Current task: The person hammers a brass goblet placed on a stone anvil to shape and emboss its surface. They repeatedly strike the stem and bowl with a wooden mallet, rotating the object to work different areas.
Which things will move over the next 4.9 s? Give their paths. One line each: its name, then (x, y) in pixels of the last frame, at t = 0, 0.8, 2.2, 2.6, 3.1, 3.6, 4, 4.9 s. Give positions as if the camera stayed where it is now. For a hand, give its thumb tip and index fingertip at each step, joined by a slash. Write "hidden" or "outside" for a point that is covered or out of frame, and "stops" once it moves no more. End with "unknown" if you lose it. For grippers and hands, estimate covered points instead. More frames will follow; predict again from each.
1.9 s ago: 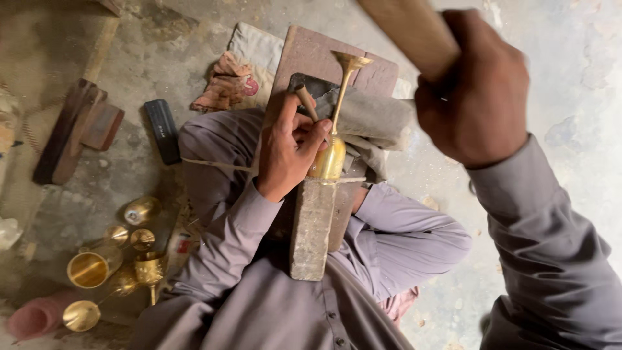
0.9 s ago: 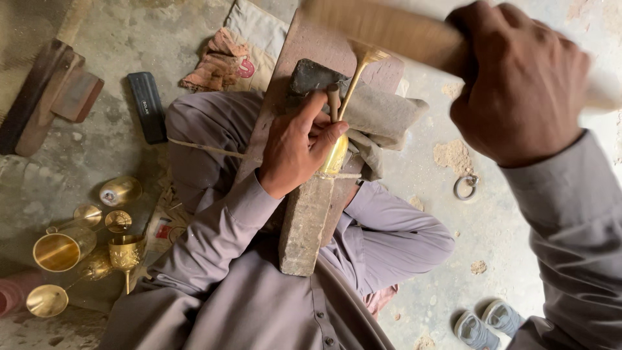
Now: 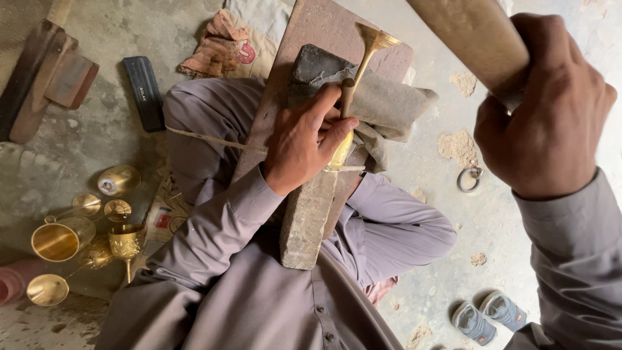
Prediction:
wooden mallet stick: (481, 44) (469, 102) (498, 107) (445, 58) (458, 68) (459, 67) (466, 91) (473, 118)
small metal chisel: (346, 104) (353, 119) (333, 101) (337, 101) (342, 108) (342, 112) (347, 120) (356, 127)
left hand: (357, 121)/(348, 92) (362, 129)/(355, 106) (348, 117)/(336, 95) (352, 119)/(341, 88) (354, 123)/(342, 101) (354, 128)/(346, 98) (359, 132)/(348, 114) (363, 139)/(355, 119)
right hand: (516, 79)/(506, 61) (518, 112)/(505, 92) (540, 148)/(535, 119) (512, 83)/(499, 54) (499, 56)/(487, 43) (507, 73)/(497, 53) (520, 87)/(506, 73) (530, 118)/(521, 102)

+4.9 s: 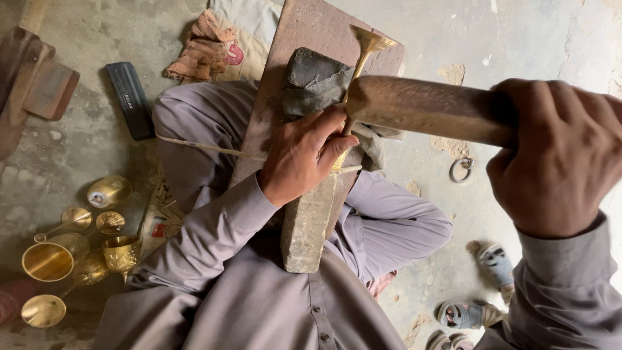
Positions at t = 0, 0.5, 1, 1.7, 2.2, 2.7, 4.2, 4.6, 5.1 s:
wooden mallet stick: (466, 114) (475, 127) (474, 156) (475, 199) (450, 154) (454, 140) (466, 125) (454, 119) (466, 108)
small metal chisel: (348, 126) (353, 130) (349, 125) (382, 106) (386, 123) (384, 121) (368, 114) (362, 115) (342, 110)
left hand: (356, 139)/(347, 119) (357, 143)/(353, 116) (353, 136)/(350, 111) (376, 130)/(387, 100) (368, 126)/(391, 115) (367, 126)/(385, 112) (362, 129)/(371, 107) (360, 128)/(363, 110) (348, 129)/(344, 106)
right hand: (523, 112)/(515, 96) (521, 130)/(518, 115) (519, 168)/(517, 155) (439, 222)/(461, 204) (445, 178)/(467, 150) (450, 173)/(475, 147) (475, 141)/(494, 118) (482, 137)/(491, 105) (478, 129)/(483, 99)

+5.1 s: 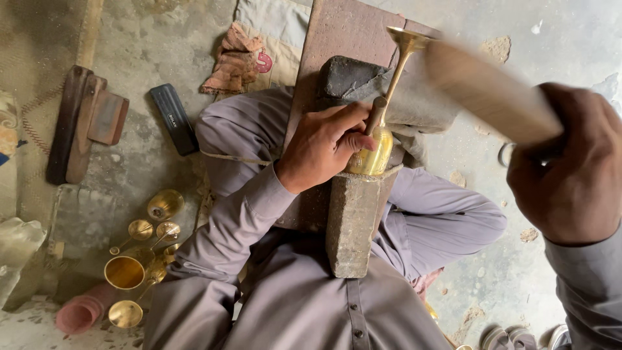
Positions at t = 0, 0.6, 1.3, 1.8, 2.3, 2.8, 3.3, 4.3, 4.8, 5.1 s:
wooden mallet stick: (515, 109) (562, 151) (565, 131) (568, 131) (574, 129) (512, 130) (540, 198) outside outside (461, 272)
small metal chisel: (373, 122) (415, 123) (419, 129) (412, 133) (398, 130) (383, 131) (346, 138) hidden hidden hidden
long-stemmed brass goblet: (384, 111) (384, 111) (384, 111) (384, 111) (384, 111) (384, 111) (384, 111) (378, 99) (402, 117) (385, 116)
thin rope: (264, 162) (264, 162) (264, 162) (264, 162) (264, 162) (264, 162) (264, 162) (334, 155) (355, 150) (323, 169)
left hand: (380, 140)/(375, 117) (411, 144)/(425, 109) (407, 135)/(430, 118) (397, 137)/(415, 125) (396, 151)/(405, 120) (389, 149)/(386, 122) (361, 151)/(350, 142) (358, 141)/(344, 102) (358, 164)/(346, 143) (356, 171)/(348, 121)
right hand: (530, 132)/(536, 99) (556, 180)/(583, 155) (517, 172)/(547, 143) (509, 171)/(547, 146) (518, 156)/(556, 132) (536, 172)/(545, 136) (518, 210)/(543, 192) (492, 340)/(520, 335) outside/(505, 344) (419, 293)/(434, 255)

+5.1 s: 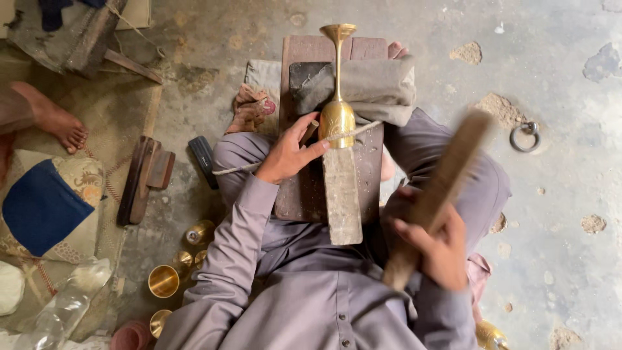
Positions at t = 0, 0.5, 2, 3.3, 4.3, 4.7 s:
wooden mallet stick: (437, 199) (369, 137) (375, 121) (459, 48) (310, 25) (339, 26)
long-stemmed brass goblet: (338, 95) (332, 94) (329, 101) (306, 88) stops
thin rope: (306, 148) (304, 141) (300, 150) (263, 152) stops
left hand: (330, 143)/(317, 111) (338, 154)/(317, 116) (338, 155)/(309, 133) (314, 107)/(302, 103) (311, 105)/(301, 103) (317, 108)/(312, 103)
right hand: (404, 226)/(413, 194) (361, 156)/(350, 136) (351, 156)/(359, 134) (443, 100)/(460, 71) (350, 6)/(322, 1) (377, 15)/(347, 8)

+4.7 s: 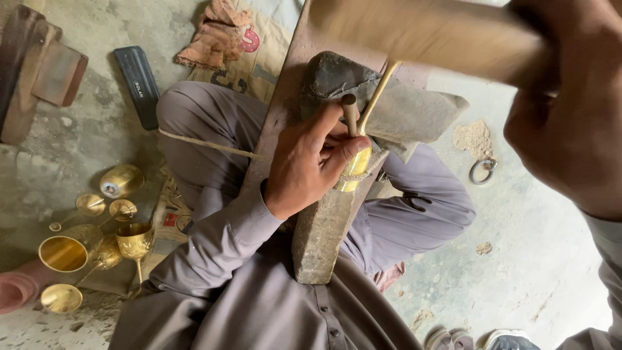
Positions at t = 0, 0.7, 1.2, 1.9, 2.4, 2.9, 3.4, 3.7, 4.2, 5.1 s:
wooden mallet stick: (466, 44) (535, 110) (547, 131) (421, 140) (485, 158) (530, 100) (470, 66) (524, 107) (487, 202) (530, 201)
small metal chisel: (352, 121) (378, 133) (329, 122) (317, 117) (309, 114) (362, 109) (350, 110) (385, 118) (412, 167) (411, 147)
left hand: (364, 142)/(354, 119) (380, 155)/(378, 128) (356, 139)/(337, 129) (352, 158)/(344, 145) (340, 135)/(322, 120) (381, 134)/(363, 93) (374, 132)/(352, 107) (388, 149)/(388, 113) (394, 158)/(436, 151) (393, 168)/(437, 130)
right hand: (533, 69)/(507, 33) (543, 147)/(555, 107) (568, 169)/(572, 137) (532, 136)/(507, 97) (557, 159)/(566, 111) (583, 121)/(575, 80) (526, 68)/(505, 36) (544, 134)/(548, 96) (492, 207)/(521, 192) (498, 223)/(543, 203)

